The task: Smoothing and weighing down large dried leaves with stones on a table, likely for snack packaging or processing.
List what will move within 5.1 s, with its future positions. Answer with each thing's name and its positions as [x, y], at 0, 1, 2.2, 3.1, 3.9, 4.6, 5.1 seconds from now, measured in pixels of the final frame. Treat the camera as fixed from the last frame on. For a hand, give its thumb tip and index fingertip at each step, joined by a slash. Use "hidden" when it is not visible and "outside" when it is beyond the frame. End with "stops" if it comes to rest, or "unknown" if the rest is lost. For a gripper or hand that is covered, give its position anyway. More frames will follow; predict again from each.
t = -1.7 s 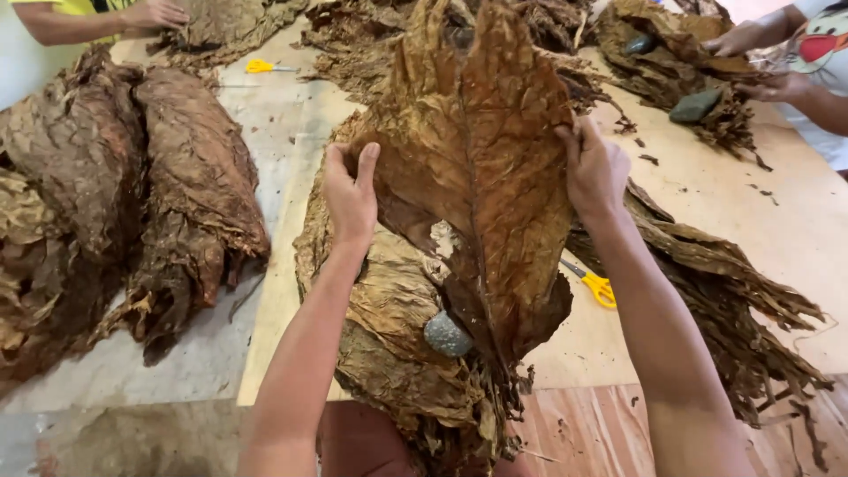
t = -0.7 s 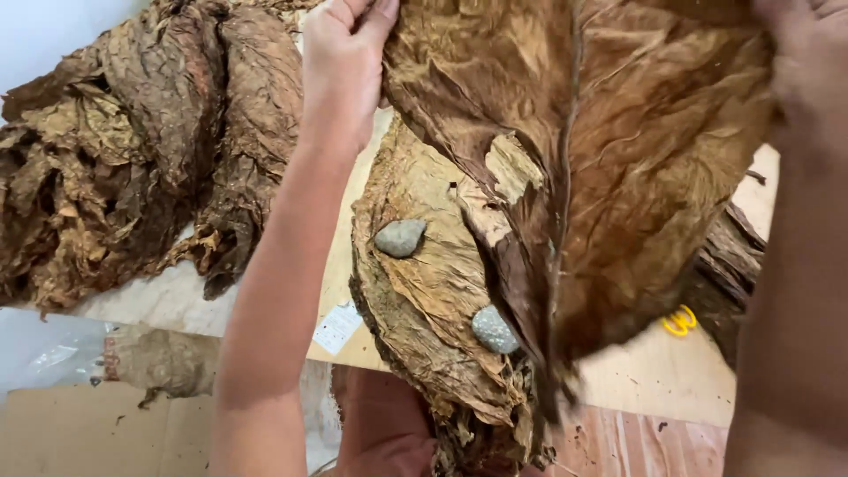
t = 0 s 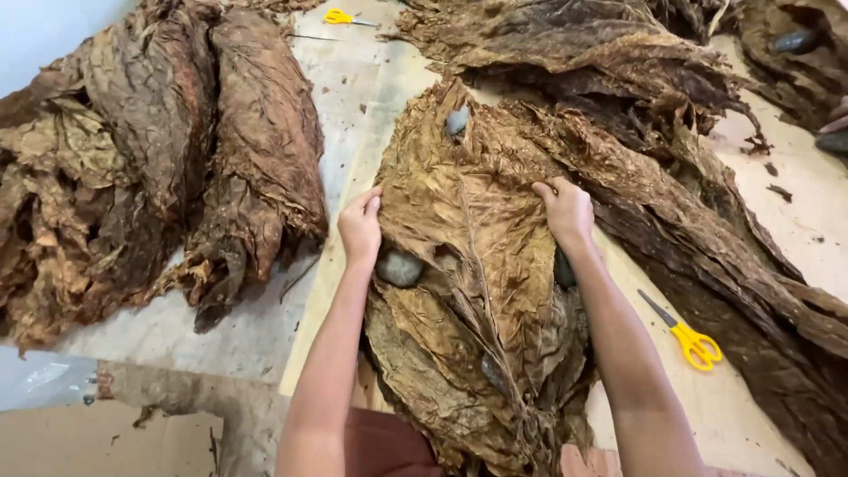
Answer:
large dried tobacco leaf: [474, 238] [473, 226] [466, 235] [464, 239] [488, 247] stops
smooth oval grey stone: [563, 269] [563, 269] [563, 269] [563, 269] [568, 252] hidden hidden
left hand: [378, 198]/[380, 188] [393, 203]/[396, 192] [399, 183]/[391, 180] [393, 268]/[385, 235] [553, 241]/[519, 213] [552, 281]/[520, 234] [558, 287]/[530, 232]
right hand: [529, 187]/[539, 187] [509, 171]/[513, 166] [494, 219]/[488, 193] [452, 275]/[458, 226] [537, 265]/[548, 234] [563, 266]/[586, 243] [582, 270]/[566, 229]

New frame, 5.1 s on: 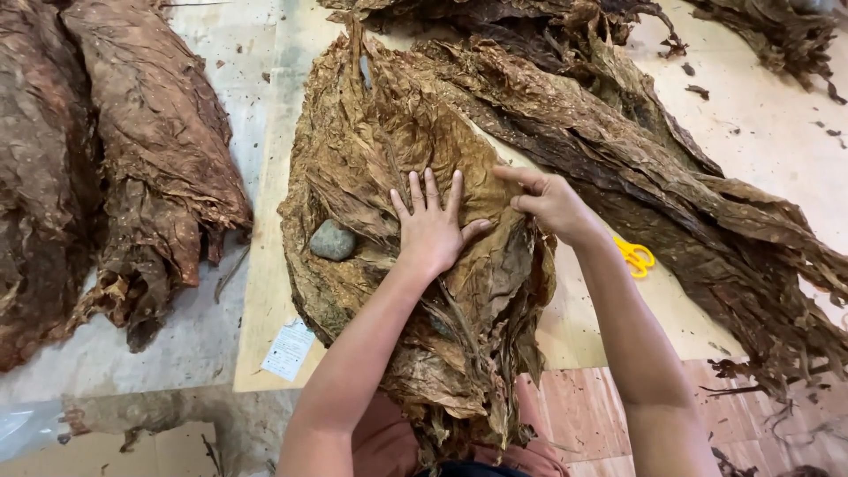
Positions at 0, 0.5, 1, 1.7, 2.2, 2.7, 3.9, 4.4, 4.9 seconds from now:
smooth oval grey stone: hidden hidden [507, 171] [494, 185] [494, 190] [494, 201] [493, 198] [477, 197] [481, 206]
left hand: [493, 225]/[458, 175] [476, 209]/[452, 177] [475, 213]/[456, 179] [490, 224]/[463, 179] [496, 227]/[462, 179] [505, 225]/[468, 169] [499, 226]/[470, 172] [491, 226]/[454, 174] [476, 261]/[485, 239]
right hand: [514, 203]/[492, 164] [524, 210]/[505, 167] [512, 191]/[512, 154] [492, 207]/[520, 166] [482, 218]/[496, 173] [485, 188]/[495, 165] [479, 157]/[488, 151] [472, 190]/[466, 168] [470, 198]/[465, 178]

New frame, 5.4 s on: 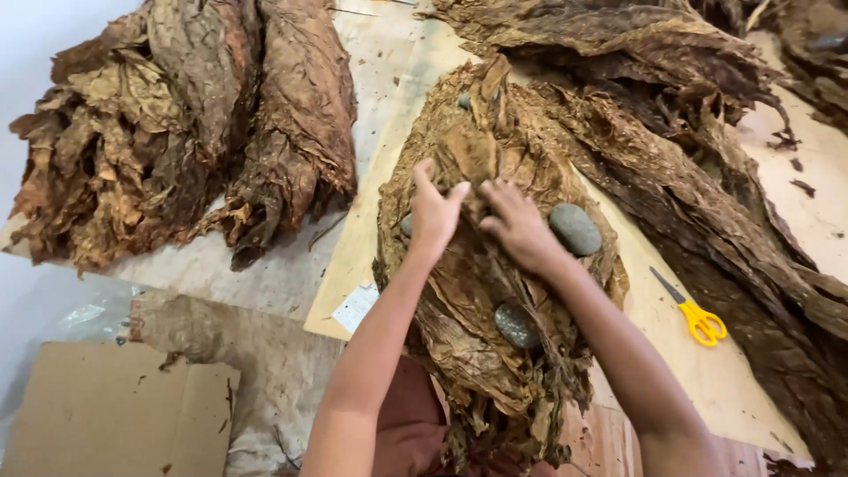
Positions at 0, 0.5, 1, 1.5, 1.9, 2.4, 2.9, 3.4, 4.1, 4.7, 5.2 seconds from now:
large dried tobacco leaf: [501, 199] [493, 205] [498, 206] [506, 206] [500, 206] [485, 214] [487, 210] [495, 216] [496, 241] [497, 249] [498, 249]
angular grey stone: [408, 225] [408, 225] [408, 225] [417, 214] [425, 203] [439, 185] [424, 213] [427, 221] stops
left hand: [472, 187]/[434, 162] [416, 221]/[394, 189] [427, 199]/[403, 173] [455, 175]/[457, 160] [417, 179]/[421, 168] [416, 218]/[407, 193] [409, 230]/[397, 198] [406, 238]/[398, 201] [478, 288]/[484, 270] [445, 286]/[461, 287] [456, 317]/[451, 290]
right hand: [476, 225]/[478, 183] [465, 253]/[466, 207] [446, 229]/[444, 223] [429, 225]/[431, 223] [423, 236]/[422, 227] [427, 206]/[436, 174] [419, 233]/[421, 201] [530, 242]/[528, 229] [557, 354]/[552, 342] [525, 370]/[527, 341] [517, 393]/[506, 378]

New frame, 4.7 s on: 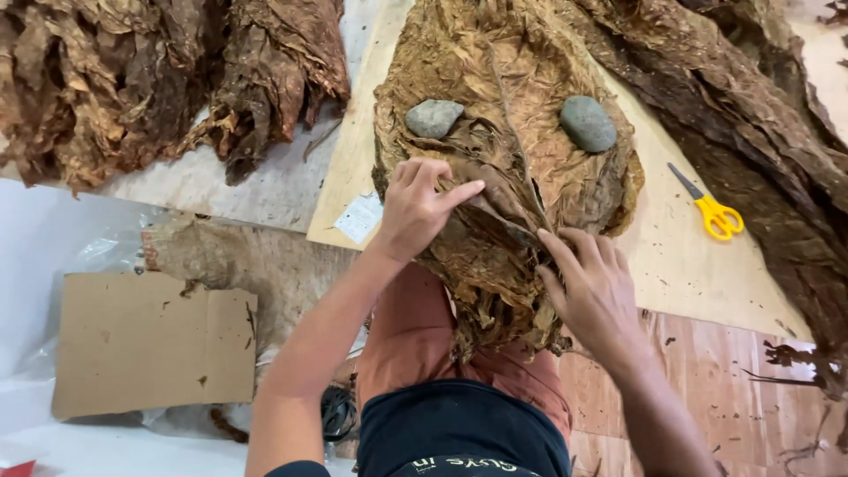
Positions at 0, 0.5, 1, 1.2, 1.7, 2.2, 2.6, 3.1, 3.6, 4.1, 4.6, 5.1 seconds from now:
large dried tobacco leaf: [513, 136] [515, 135] [513, 126] [515, 114] [513, 113] [506, 114] [509, 116] [506, 118] [507, 119] [513, 126] [519, 125] [524, 122]
left hand: [456, 182]/[474, 182] [469, 212]/[463, 186] [479, 206]/[468, 163] [445, 147]/[448, 132] [459, 143]/[451, 143] [439, 167]/[440, 165] [424, 187]/[433, 186] [433, 176]/[428, 154] [428, 166]/[426, 151] [553, 211]/[557, 165] [527, 306]/[573, 212] [530, 196]/[547, 188]
right hand: [542, 264]/[544, 235] [533, 285]/[522, 272] [504, 226]/[482, 188] [534, 192]/[525, 169] [547, 185]/[540, 163] [502, 214]/[491, 170] [454, 246]/[445, 210] [452, 221]/[447, 192] [445, 220]/[436, 177] [589, 251]/[581, 225] [574, 246]/[576, 227] [579, 226]/[596, 173]

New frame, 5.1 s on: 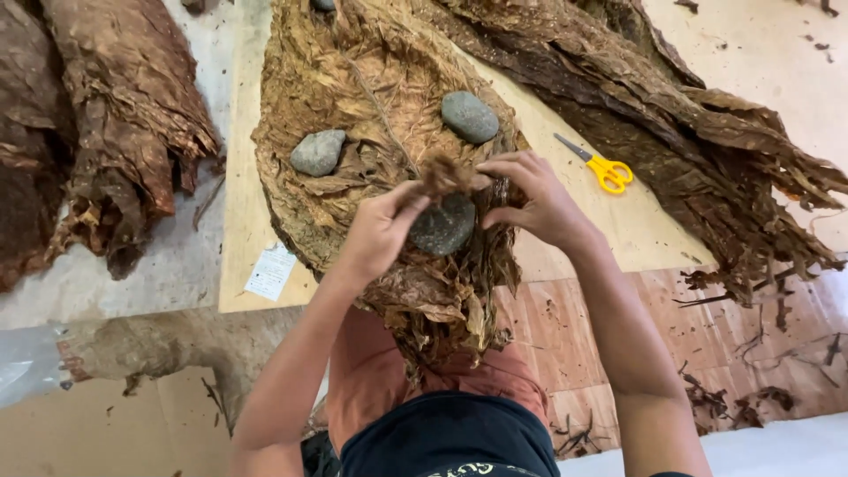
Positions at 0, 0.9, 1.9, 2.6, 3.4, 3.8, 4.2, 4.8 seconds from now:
large dried tobacco leaf: [395, 139] [390, 139] [388, 150] [393, 154] [384, 154] [380, 152] stops
speckled grey stone: [443, 224] [443, 224] [577, 236] [441, 255] [406, 266] stops
left hand: [422, 209]/[437, 197] [408, 207]/[429, 181] [424, 275]/[470, 247] [432, 299]/[439, 283] [346, 212]/[342, 211] [347, 241]/[337, 223] [338, 245]/[330, 226] [339, 246]/[328, 224]
right hand: [479, 224]/[480, 170] [498, 250]/[494, 242] [588, 281]/[566, 195] [455, 283]/[435, 228] [399, 281]/[382, 238] [367, 231]/[348, 205] [342, 227]/[342, 216] [336, 188]/[328, 200]

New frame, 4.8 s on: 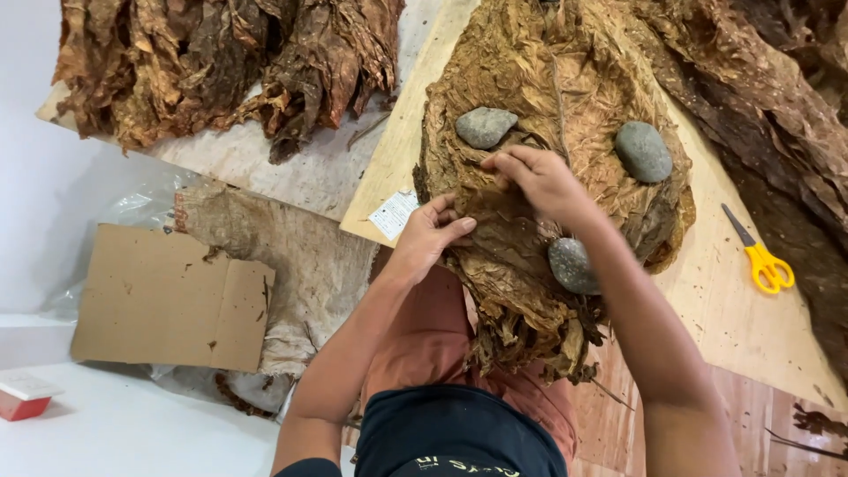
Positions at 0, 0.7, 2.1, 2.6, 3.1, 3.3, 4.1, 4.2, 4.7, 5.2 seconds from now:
left hand: [474, 219]/[470, 195] [461, 220]/[447, 186] [475, 197]/[476, 194] [469, 196]/[464, 184] [459, 198]/[450, 176] [460, 202]/[451, 175] [457, 208]/[464, 190] [458, 207]/[461, 186] [436, 202]/[440, 176] [584, 235]/[589, 181]
right hand: [502, 166]/[487, 175] [471, 311]/[482, 241] [514, 246]/[530, 207] [482, 263]/[476, 217] [483, 239]/[485, 195] [463, 219]/[466, 189] [485, 201]/[481, 185] [495, 237]/[493, 224] [489, 345]/[494, 299] [673, 256]/[682, 252]

